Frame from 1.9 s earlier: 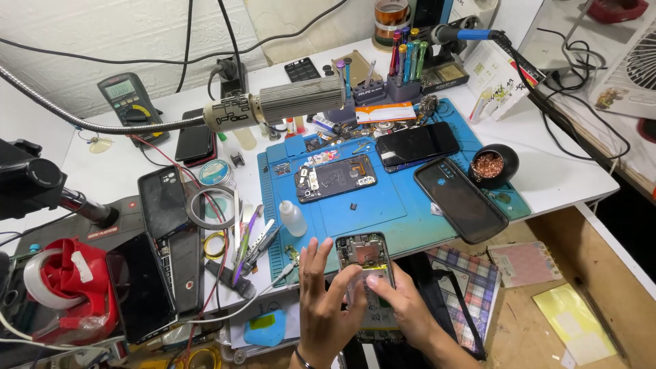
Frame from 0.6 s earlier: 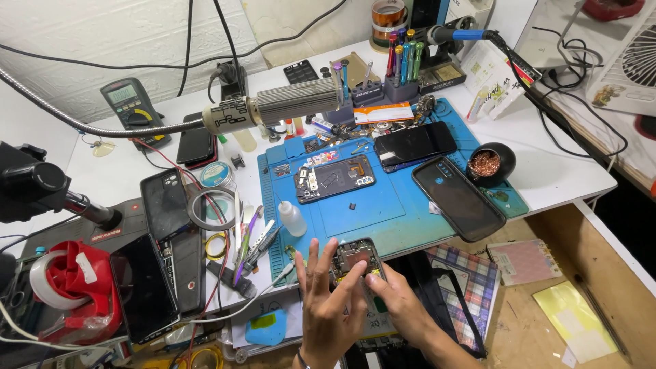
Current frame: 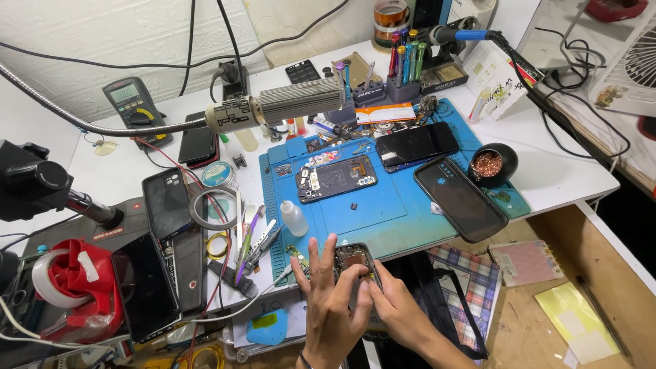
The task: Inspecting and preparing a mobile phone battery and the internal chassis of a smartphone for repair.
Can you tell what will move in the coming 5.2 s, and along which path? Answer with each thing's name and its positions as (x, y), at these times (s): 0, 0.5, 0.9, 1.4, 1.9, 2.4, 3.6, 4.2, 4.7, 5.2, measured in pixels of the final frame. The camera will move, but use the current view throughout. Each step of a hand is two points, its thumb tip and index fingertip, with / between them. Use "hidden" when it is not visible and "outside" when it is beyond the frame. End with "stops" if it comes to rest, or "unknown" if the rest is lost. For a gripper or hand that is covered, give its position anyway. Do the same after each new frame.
opened smartphone with exposed battery: (361, 290) (361, 291) (361, 291) (363, 287) (362, 287) (362, 286) (362, 290) (393, 294) (393, 294) (375, 279)
left hand: (363, 282)/(367, 274) (364, 281)/(367, 276) (363, 283)/(366, 277) (366, 281)/(361, 266) (363, 285)/(371, 270) (364, 281)/(370, 270) (360, 279)/(367, 276) (374, 311)/(336, 269) (380, 306)/(335, 267) (370, 276)/(365, 251)
right hand: (364, 277)/(350, 267) (366, 280)/(355, 281) (368, 280)/(365, 260) (369, 271)/(360, 247) (369, 275)/(359, 276) (368, 279)/(366, 260) (365, 281)/(353, 276) (391, 262)/(373, 269) (388, 266)/(373, 272) (380, 259)/(368, 251)

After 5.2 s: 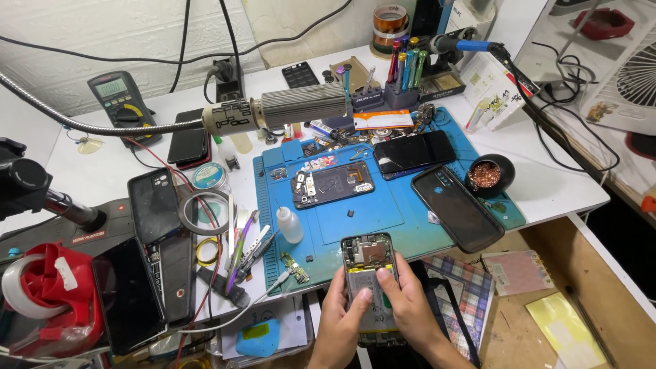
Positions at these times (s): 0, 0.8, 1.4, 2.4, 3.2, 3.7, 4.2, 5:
left hand: (369, 287)/(363, 260) (361, 284)/(353, 256) (362, 284)/(352, 259) (363, 286)/(358, 263) (361, 288)/(353, 263) (362, 288)/(353, 263) (362, 285)/(356, 261) (339, 276)/(327, 256)
right hand: (379, 269)/(366, 261) (379, 273)/(371, 261) (380, 272)/(373, 266) (367, 284)/(353, 270) (365, 288)/(353, 271) (362, 288)/(355, 271) (362, 287)/(357, 278) (369, 282)/(357, 265)

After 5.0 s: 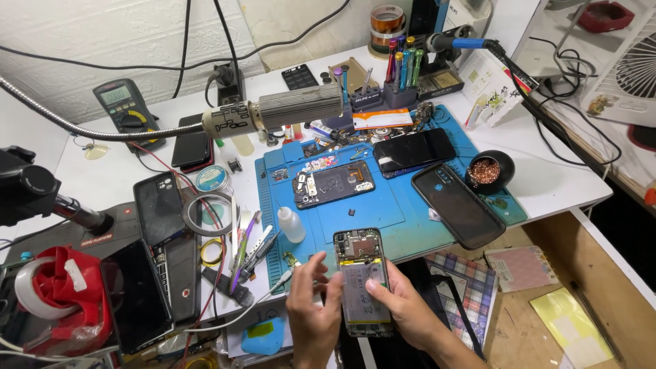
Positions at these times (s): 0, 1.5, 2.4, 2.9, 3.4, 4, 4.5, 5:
opened smartphone with exposed battery: (363, 284) (349, 290) (369, 281) (367, 266) stops
left hand: (338, 275)/(326, 256) (347, 310)/(338, 333) (324, 286)/(308, 265) (354, 280)/(360, 272) stops
right hand: (368, 281)/(356, 265) (355, 303)/(343, 280) (373, 274)/(362, 258) (380, 269)/(387, 229) (383, 269)/(380, 239) (386, 269)/(380, 245) (384, 270)/(375, 244) (383, 271)/(375, 249)

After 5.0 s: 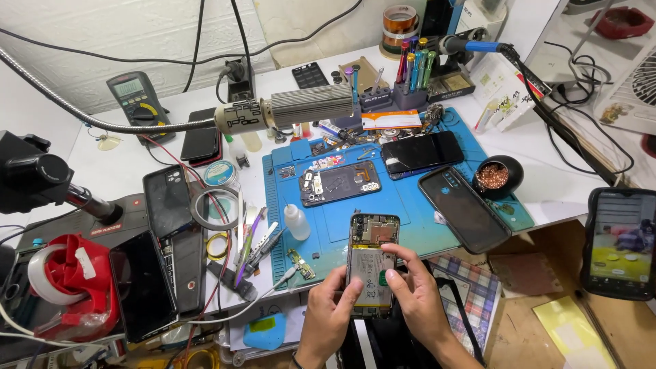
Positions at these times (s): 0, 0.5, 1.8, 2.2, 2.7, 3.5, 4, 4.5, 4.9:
opened smartphone with exposed battery: (372, 266) (372, 265) (379, 273) (378, 274) (399, 291) (398, 291) (383, 281) (385, 339) (386, 304)
left hand: (359, 280)/(363, 268) (359, 280)/(365, 271) (363, 286)/(372, 276) (363, 287)/(372, 277) (384, 300)/(386, 302) (382, 299)/(386, 301) (331, 275)/(353, 286) (338, 291)/(321, 311) (327, 280)/(326, 298)
right hand: (389, 272)/(381, 249) (389, 272)/(384, 242) (399, 260)/(386, 249) (392, 267)/(385, 246) (441, 251)/(369, 263) (442, 247)/(366, 265) (390, 268)/(360, 267) (382, 326)/(361, 341) (432, 241)/(377, 279)

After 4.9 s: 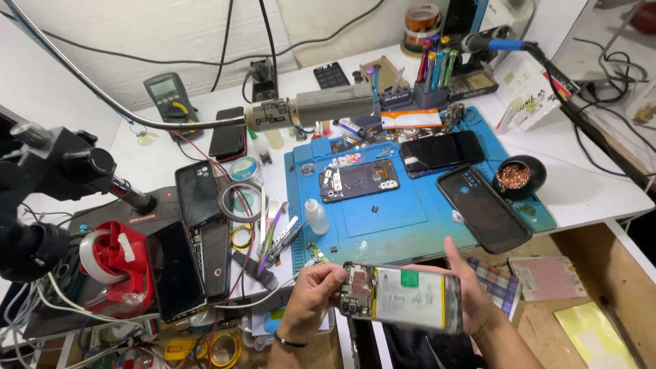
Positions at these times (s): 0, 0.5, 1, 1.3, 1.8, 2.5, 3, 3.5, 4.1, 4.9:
opened smartphone with exposed battery: (401, 297) (423, 252) (423, 255) (419, 259) (403, 270) (420, 256) (420, 258) (409, 263) (406, 265) (434, 250)
left hand: (343, 272)/(343, 289) (338, 269)/(347, 281) (320, 279)/(337, 309) (344, 293)/(352, 318) (342, 282)/(344, 310) (364, 266)/(361, 258) (365, 260)/(365, 261) (358, 267)/(360, 268) (352, 263)/(355, 262) (393, 287)/(392, 255)
right hand: (448, 238)/(393, 273) (416, 258)/(408, 247) (410, 262)/(409, 230) (403, 265)/(399, 234) (390, 278)/(383, 248) (408, 265)/(420, 237) (408, 263)/(414, 235) (404, 261)/(394, 257) (401, 263)/(391, 262) (431, 254)/(432, 224)

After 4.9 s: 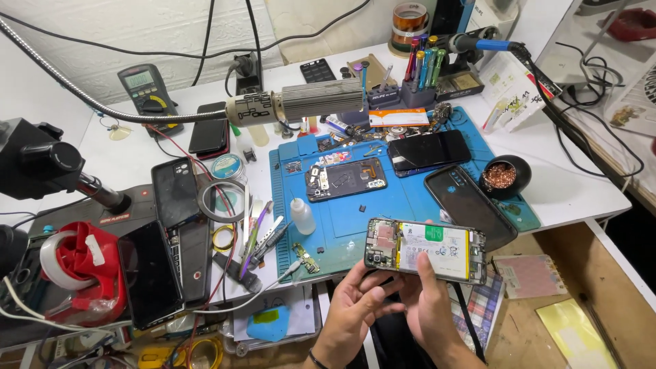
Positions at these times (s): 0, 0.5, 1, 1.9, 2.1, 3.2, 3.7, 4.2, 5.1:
opened smartphone with exposed battery: (425, 250) (412, 257) (441, 242) (449, 245) (446, 244) (397, 270) (331, 273) (381, 243) (411, 234)
left hand: (384, 288)/(383, 255) (353, 272)/(373, 264) (374, 276)/(382, 280) (303, 268)/(299, 261) (304, 266)/(300, 267) (300, 268)/(297, 262) (299, 268)/(299, 261) (288, 261)/(284, 259) (178, 164)/(186, 168)
right hand: (423, 254)/(422, 223) (412, 264)/(408, 243) (428, 246)/(417, 225) (433, 247)/(430, 226) (431, 247)/(427, 226) (388, 281)/(372, 247) (325, 281)/(314, 264) (372, 250)/(363, 235) (415, 231)/(406, 223)

